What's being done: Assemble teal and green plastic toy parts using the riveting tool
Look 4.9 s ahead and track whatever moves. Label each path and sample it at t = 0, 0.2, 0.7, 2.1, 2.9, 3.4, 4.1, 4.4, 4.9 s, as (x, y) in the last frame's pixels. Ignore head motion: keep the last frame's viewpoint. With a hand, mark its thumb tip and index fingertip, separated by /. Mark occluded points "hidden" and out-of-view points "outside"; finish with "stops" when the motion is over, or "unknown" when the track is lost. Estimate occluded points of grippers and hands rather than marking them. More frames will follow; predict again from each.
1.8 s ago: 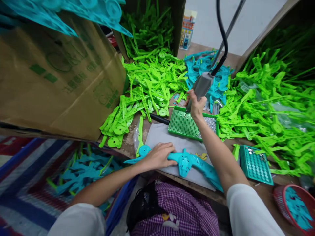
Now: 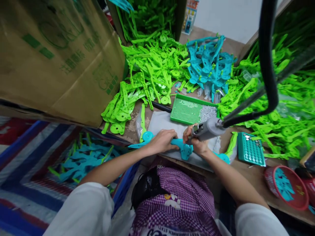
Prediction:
grey electric screwdriver: (208, 130) (212, 115) (202, 75) (243, 135) (230, 147) (230, 147) (249, 150) (254, 150) (262, 103)
left hand: (179, 148)/(177, 141) (179, 149)/(178, 141) (178, 148)/(177, 141) (177, 147)/(177, 141) (177, 148)/(177, 140) (178, 149)/(182, 138) (179, 160)/(189, 160) (190, 159)/(192, 150) (188, 131)/(189, 118)
right hand: (187, 140)/(187, 136) (203, 121)/(192, 121) (192, 76)/(189, 83) (227, 147)/(207, 137) (213, 158)/(202, 145) (214, 158)/(201, 145) (231, 163)/(212, 145) (237, 163)/(213, 146) (246, 108)/(228, 107)

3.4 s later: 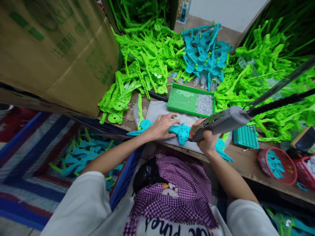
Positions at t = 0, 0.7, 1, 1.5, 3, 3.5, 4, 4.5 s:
grey electric screwdriver: (221, 123) (239, 124) (243, 121) (252, 77) (237, 55) (231, 121) (219, 133) (226, 62)
left hand: (175, 136)/(179, 125) (177, 146)/(186, 145) (186, 143)/(188, 135) (184, 116)/(185, 104) (172, 133)/(175, 126) stops
right hand: (206, 133)/(195, 126) (221, 134)/(205, 125) (226, 132)/(206, 124) (235, 81)/(220, 85) (228, 56)/(215, 65) (216, 133)/(199, 125) (201, 145)/(194, 135) (214, 62)/(206, 73)

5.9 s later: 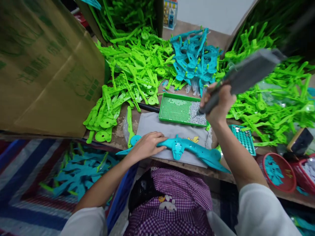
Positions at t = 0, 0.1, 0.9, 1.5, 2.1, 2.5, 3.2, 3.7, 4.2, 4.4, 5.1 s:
grey electric screwdriver: (239, 79) (245, 117) (220, 136) (234, 99) (236, 97) (229, 98) (227, 89) (203, 70) (204, 72) (210, 70) (235, 131)
left hand: (166, 147)/(169, 140) (165, 148)/(169, 140) (165, 148)/(168, 140) (176, 148)/(179, 140) (193, 142)/(195, 144) (195, 147)/(194, 148) (194, 147)/(194, 143) (176, 150)/(176, 137) (166, 148)/(167, 140) stops
right hand: (223, 88)/(206, 93) (230, 122)/(209, 117) (201, 143)/(195, 137) (214, 108)/(204, 109) (214, 104)/(206, 108) (207, 104)/(203, 107) (206, 97)/(202, 103) (191, 72)/(189, 78) (193, 74)/(189, 79) (200, 70)/(194, 72) (217, 137)/(203, 130)

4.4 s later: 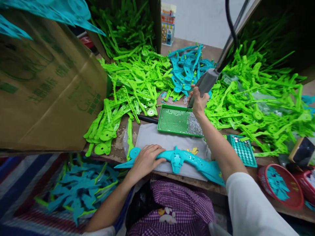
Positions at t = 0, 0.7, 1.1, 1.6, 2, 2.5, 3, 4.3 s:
grey electric screwdriver: (204, 85) (227, 149) (223, 147) (252, 150) (212, 134) (201, 97) stops
teal toy bow with green arms: (176, 159) (176, 159) (177, 159) (177, 158) (178, 160) (177, 159) (195, 183) (209, 195)
thin metal rod tool: (244, 168) (244, 168) (244, 168) (244, 168) (244, 168) (244, 168) (244, 168) (236, 205)
left hand: (165, 160)/(165, 151) (166, 159)/(165, 151) (166, 159)/(166, 151) (166, 160)/(165, 150) (198, 168)/(199, 159) (220, 168)/(211, 163) (237, 205)/(221, 189) (246, 219)/(230, 203)
right hand: (195, 86)/(190, 86) (213, 153)/(200, 143) (207, 152)/(199, 148) (222, 153)/(216, 147) (212, 162)/(214, 142) (226, 165)/(223, 164) (243, 186)/(236, 176) (253, 215)/(246, 213)

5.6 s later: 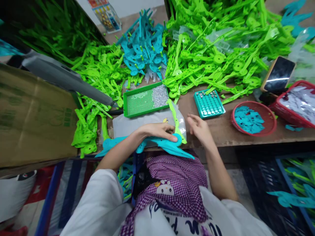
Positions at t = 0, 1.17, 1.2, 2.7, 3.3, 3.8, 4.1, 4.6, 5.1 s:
grey electric screwdriver: (66, 80) (66, 80) (66, 80) (97, 70) (116, 70) (115, 71) (114, 70) (114, 68) (109, 59)
teal toy bow with green arms: (143, 142) (138, 134) (138, 134) (144, 135) (145, 135) (146, 135) (146, 134) (146, 135) (144, 135)
left hand: (177, 141)/(174, 138) (174, 125)/(173, 121) (175, 125)/(173, 121) (169, 124)/(171, 122) (169, 124)/(171, 120) (169, 125)/(171, 120) (169, 125)/(170, 121) (170, 124)/(171, 121) (169, 123)/(168, 124)
right hand: (188, 120)/(186, 121) (192, 123)/(193, 122) (192, 123)/(192, 121) (98, 73)/(109, 81) (117, 69)/(121, 78) (115, 69)/(120, 78) (116, 69)/(121, 79) (115, 68)/(120, 78) (111, 56)/(117, 70)

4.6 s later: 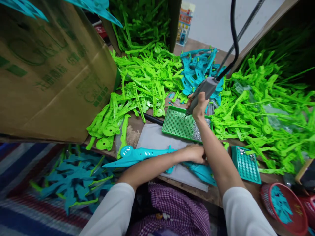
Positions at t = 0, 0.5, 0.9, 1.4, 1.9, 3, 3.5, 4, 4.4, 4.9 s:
grey electric screwdriver: (203, 93) (220, 92) (287, 175) (269, 175) (287, 141) (212, 93) (284, 139) outside (295, 212) outside
right hand: (202, 92)/(190, 98) (226, 92)/(202, 95) (305, 200)/(246, 163) (270, 190)/(231, 165) (243, 136)/(238, 128) (203, 93)/(198, 95) (269, 127)/(243, 122) (281, 221)/(248, 184) (260, 206)/(234, 183) outside/(307, 200)

